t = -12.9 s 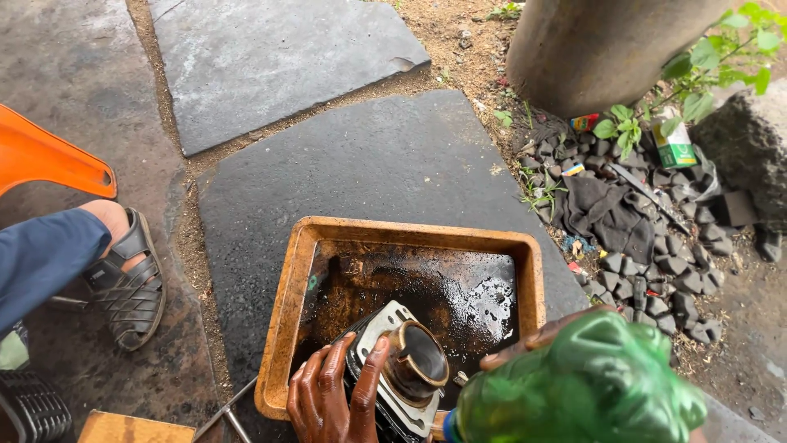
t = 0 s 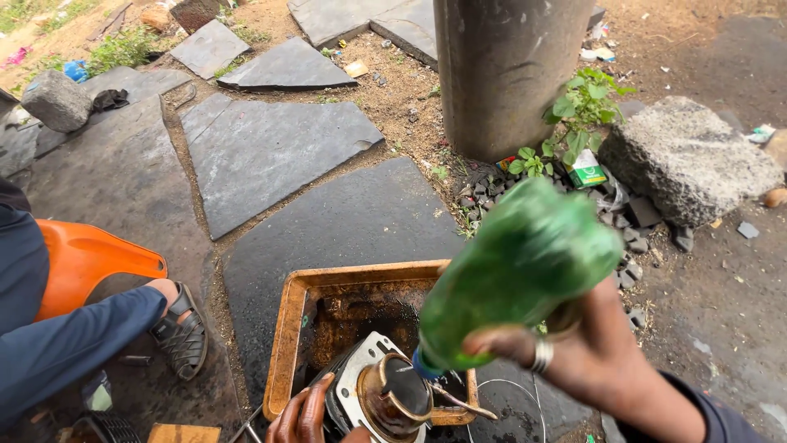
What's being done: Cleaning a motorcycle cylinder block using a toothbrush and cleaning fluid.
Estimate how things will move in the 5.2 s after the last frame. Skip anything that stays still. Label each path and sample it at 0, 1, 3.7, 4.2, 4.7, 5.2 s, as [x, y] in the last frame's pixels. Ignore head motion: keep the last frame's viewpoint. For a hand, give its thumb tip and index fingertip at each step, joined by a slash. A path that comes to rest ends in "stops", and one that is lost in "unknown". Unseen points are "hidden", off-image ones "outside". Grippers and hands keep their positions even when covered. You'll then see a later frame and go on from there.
green plastic bottle with blue cap: [514, 273] [452, 331] [453, 271] [470, 214] [488, 211] [446, 294]
metal motorcycle cylinder block: hidden [379, 414] hidden [363, 400] [347, 324] [409, 351]
right hand: [478, 355]/[489, 249] [444, 399]/[444, 287] [449, 311]/[454, 221] [478, 198]/[460, 197] [509, 189]/[481, 194] [415, 335]/[435, 278]

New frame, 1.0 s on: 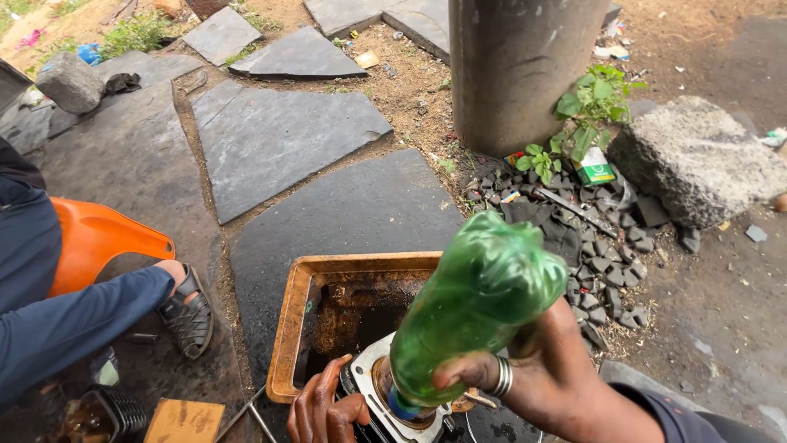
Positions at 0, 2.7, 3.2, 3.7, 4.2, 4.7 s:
green plastic bottle with blue cap: [470, 310] [471, 254] [487, 203] [505, 200] [459, 282] [443, 315]
metal motorcycle cylinder block: [387, 396] hidden [372, 383] [359, 308] [417, 340] [421, 358]
right hand: [461, 373]/[462, 268] [467, 291]/[473, 207] [496, 186]/[476, 187] [529, 178]/[498, 183] [427, 319]/[448, 266] [437, 325]/[444, 291]

